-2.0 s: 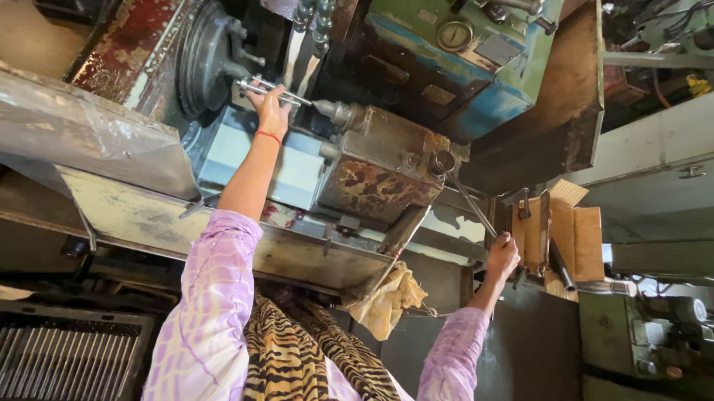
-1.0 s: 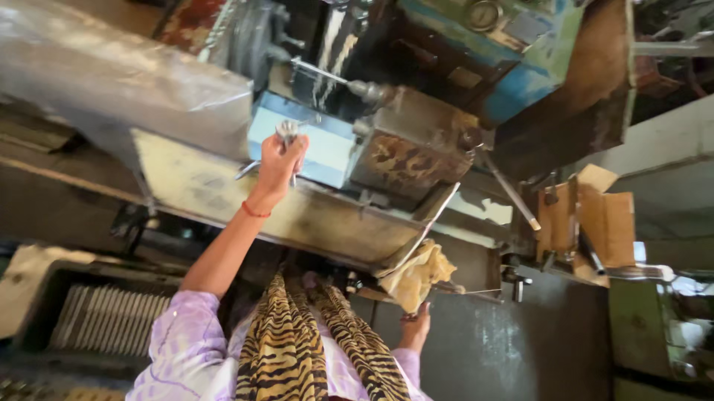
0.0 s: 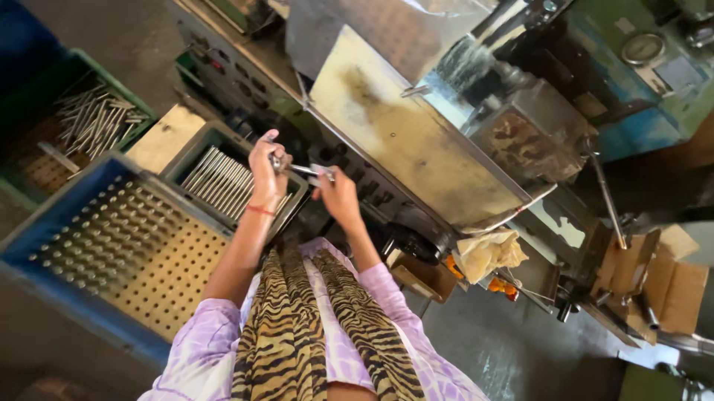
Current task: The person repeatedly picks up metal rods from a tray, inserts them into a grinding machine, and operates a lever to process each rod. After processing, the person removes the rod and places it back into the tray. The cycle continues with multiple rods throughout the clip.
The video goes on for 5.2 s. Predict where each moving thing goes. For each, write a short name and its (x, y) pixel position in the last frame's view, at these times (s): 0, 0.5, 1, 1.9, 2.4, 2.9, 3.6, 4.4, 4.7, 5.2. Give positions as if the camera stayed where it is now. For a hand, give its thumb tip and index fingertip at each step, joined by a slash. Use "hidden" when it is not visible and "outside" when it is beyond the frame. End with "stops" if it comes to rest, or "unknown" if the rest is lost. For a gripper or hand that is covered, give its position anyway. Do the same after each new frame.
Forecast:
steel rod: (306, 170) (281, 179) (291, 197) (263, 166) (258, 182) (253, 199) (260, 213) hidden hidden hidden
ring-shaped metal clamp with screw handle: (276, 160) (248, 177) (259, 192) (225, 171) (269, 170) (260, 186) (259, 188) (353, 219) (355, 225) (338, 216)
small metal gauge: (324, 174) (316, 188) (324, 194) (385, 186) (501, 146) hidden hidden hidden hidden hidden
left hand: (274, 140)/(277, 128) (245, 154)/(245, 151) (260, 177)/(260, 170) (225, 152)/(231, 155) (286, 170)/(271, 173) (268, 171)/(262, 193) (265, 173)/(269, 188) (156, 205)/(149, 204) (160, 219)/(152, 229) (167, 198)/(179, 192)
right hand: (323, 170)/(321, 171) (306, 186)/(308, 187) (312, 188)/(316, 192) (390, 191)/(390, 185) (484, 142)/(497, 141) (288, 180)/(281, 189) (272, 184)/(270, 178) (364, 229)/(365, 224) (363, 236)/(365, 230) (350, 227)/(350, 221)

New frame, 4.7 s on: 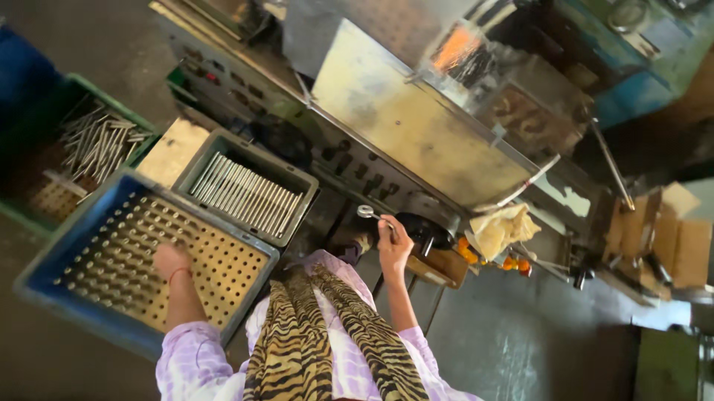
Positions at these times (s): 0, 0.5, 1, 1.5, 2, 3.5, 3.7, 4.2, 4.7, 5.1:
long steel lever handle: (611, 165) (611, 165) (611, 165) (611, 165) (611, 165) (611, 165) (611, 165) (611, 165) (608, 167) (598, 171)
steel rod: hidden (206, 224) (353, 222) (366, 211) (374, 223) (374, 221) (368, 218) (410, 121) (464, 59) (463, 51)
ring-shaped metal clamp with screw handle: (371, 214) (356, 207) (372, 199) (384, 203) (395, 212) (398, 210) (396, 198) (427, 115) (467, 31) (462, 25)
left hand: (180, 229)/(173, 240) (188, 205)/(198, 199) (371, 201)/(370, 189) (392, 209)/(386, 199) (408, 216)/(398, 213) (410, 211)/(401, 210) (402, 199)/(395, 199) (430, 125)/(427, 113) (486, 28)/(473, 17) (480, 19)/(467, 11)
right hand: (381, 223)/(382, 218) (368, 216)/(367, 210) (390, 211)/(387, 205) (409, 212)/(395, 221) (409, 226)/(410, 222) (418, 236)/(419, 246) (412, 221)/(415, 235) (549, 172)/(549, 173) (634, 175)/(625, 194) (627, 190)/(612, 207)

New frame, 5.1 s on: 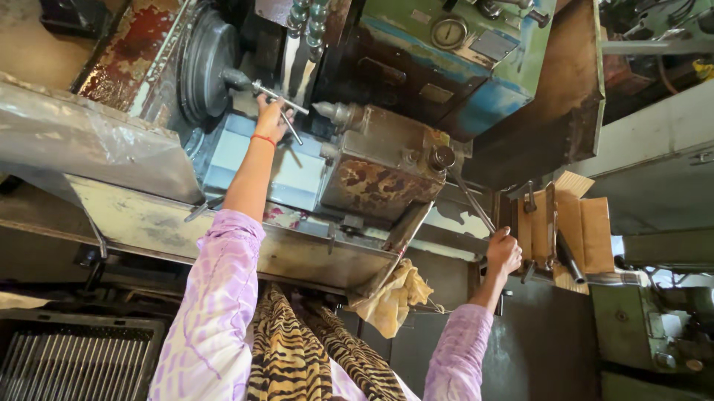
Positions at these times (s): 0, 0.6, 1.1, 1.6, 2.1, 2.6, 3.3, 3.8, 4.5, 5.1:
steel rod: (282, 99) (287, 106) (271, 100) (276, 100) (250, 186) (105, 321) (100, 367) (97, 398) outside outside
steel rod: (287, 123) (294, 105) (280, 96) (283, 95) (282, 99) (282, 99) hidden hidden hidden hidden
ring-shaped metal clamp with screw handle: (268, 100) (273, 88) (256, 88) (258, 86) (248, 95) hidden hidden hidden hidden hidden
ring-shaped metal clamp with screw handle: (258, 86) (265, 88) (246, 91) (245, 90) (247, 159) (138, 291) (60, 379) outside outside outside
small metal gauge: (353, 223) (353, 223) (353, 223) (353, 223) (353, 223) (396, 228) (164, 314) (148, 354) (171, 343) (353, 205)
left hand: (287, 86)/(273, 77) (297, 80)/(280, 73) (284, 79)/(256, 70) (280, 73)/(257, 70) (263, 162)/(260, 172) (154, 284)/(137, 295) (43, 359)/(46, 337) (27, 385)/(29, 377) outside/(20, 397) (14, 382)/(26, 384)
right hand: (508, 222)/(502, 238) (515, 217)/(509, 232) (512, 219)/(506, 233) (500, 240)/(510, 241) (407, 311)/(404, 313) (380, 234)/(390, 234) (121, 358)/(131, 357) outside/(99, 398) (118, 395)/(123, 383) (329, 221)/(342, 221)

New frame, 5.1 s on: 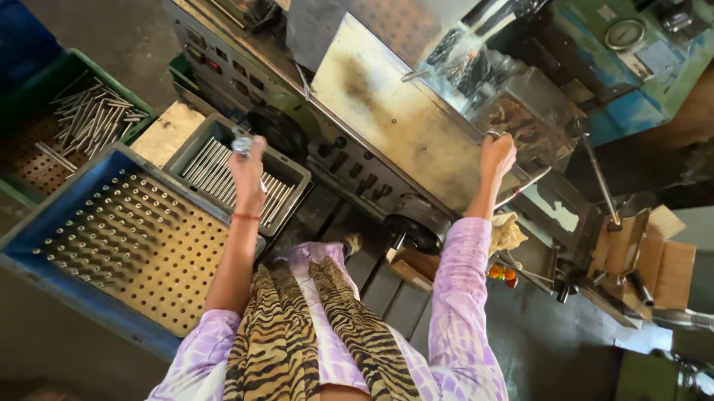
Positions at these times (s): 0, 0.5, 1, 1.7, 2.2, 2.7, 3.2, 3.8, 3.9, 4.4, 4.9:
steel rod: (252, 168) (267, 173) (263, 193) (267, 171) (254, 220) hidden hidden hidden hidden hidden hidden
steel rod: hidden hidden hidden hidden hidden hidden (197, 222) (299, 206) (303, 216) (304, 216) (326, 208)
ring-shaped metal clamp with screw handle: (242, 144) (272, 156) (271, 179) (271, 153) (344, 167) (350, 189) (307, 187) (317, 194) (321, 210) (334, 189) (346, 194)
left hand: (263, 136)/(261, 145) (292, 149)/(285, 164) (283, 166)/(272, 181) (280, 157)/(276, 167) (249, 214)/(251, 213) (141, 224)/(143, 228) (173, 192)/(191, 192) (316, 206)/(312, 187) (318, 222)/(319, 201) (338, 193)/(337, 189) (354, 202)/(349, 192)
right hand: (493, 126)/(499, 133) (443, 131)/(446, 130) (298, 165)/(291, 173) (293, 152)/(292, 149) (361, 175)/(361, 173) (362, 198)/(364, 194) (324, 193)/(324, 187) (343, 197)/(333, 198) (343, 201)/(332, 209) (349, 199)/(356, 200) (367, 210)/(366, 203)

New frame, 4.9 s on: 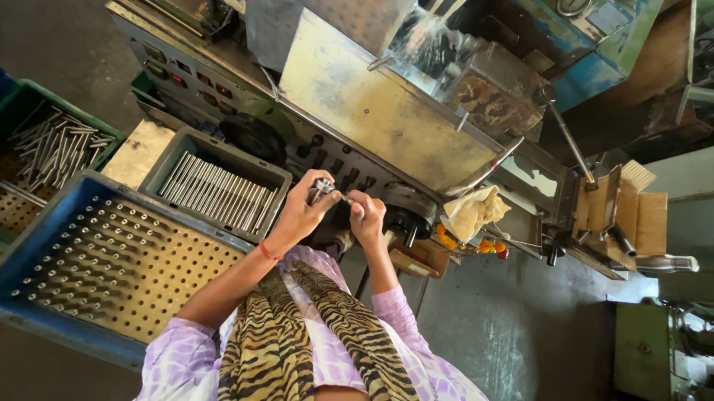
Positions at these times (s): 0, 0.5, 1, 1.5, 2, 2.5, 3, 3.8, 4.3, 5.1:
steel rod: hidden hidden hidden hidden hidden (432, 16) (432, 16) (426, 24) (424, 13) (405, 64)
steel rod: (310, 205) (303, 214) (318, 214) (322, 210) (269, 157) (412, 79) (430, 39) (435, 21) (437, 10) outside
ring-shaped metal clamp with screw handle: hidden hidden hidden hidden hidden (414, 3) (414, 3) (414, 7) (407, 1) (412, 53)
ring-shaped metal clamp with screw handle: (328, 188) (330, 189) (338, 193) (338, 185) (277, 152) (431, 57) (429, 14) (423, 5) outside outside
left hand: (337, 195)/(330, 185) (334, 192)/(338, 184) (344, 199)/(342, 190) (345, 187)/(340, 180) (285, 152)/(280, 141) (440, 67)/(438, 65) (447, 9)/outside (442, 5)/outside outside (429, 51)/(423, 61)
right hand: (351, 201)/(350, 195) (343, 217)/(345, 223) (364, 219)/(378, 226) (365, 201)/(368, 211) (465, 181)/(465, 183) (592, 141)/(590, 155) (585, 149)/(579, 169) (590, 152)/(580, 171) (583, 156)/(573, 173) (468, 224)/(473, 230)

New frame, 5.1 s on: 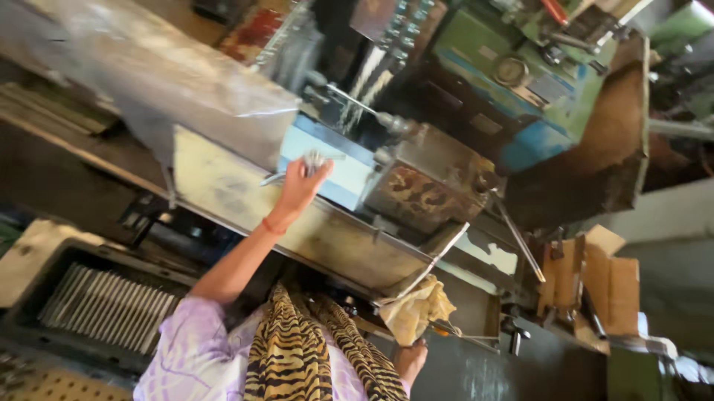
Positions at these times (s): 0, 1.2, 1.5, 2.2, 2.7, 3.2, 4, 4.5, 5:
steel rod: (306, 175) (83, 345) (73, 364) (136, 353) hidden hidden hidden hidden hidden
steel rod: hidden hidden hidden hidden hidden hidden (166, 358) (174, 385) (175, 378)
ring-shaped metal clamp with screw handle: (314, 163) (92, 324) (78, 341) (183, 307) (236, 335) (238, 335) (185, 320) (204, 364) (205, 341)
left hand: (332, 161)/(327, 170) (100, 306)/(92, 335) (84, 318)/(77, 350) (139, 356)/(142, 349) (29, 379)/(24, 368) outside (180, 336)/(183, 308) (202, 382)/(196, 366) (215, 344)/(211, 342)
right hand: (408, 328)/(415, 332) (120, 306)/(122, 317) (96, 324)/(89, 326) (212, 321)/(211, 312) (250, 344)/(255, 334) (251, 347)/(257, 338) (207, 335)/(204, 326) (231, 337)/(222, 361) (222, 353)/(232, 344)

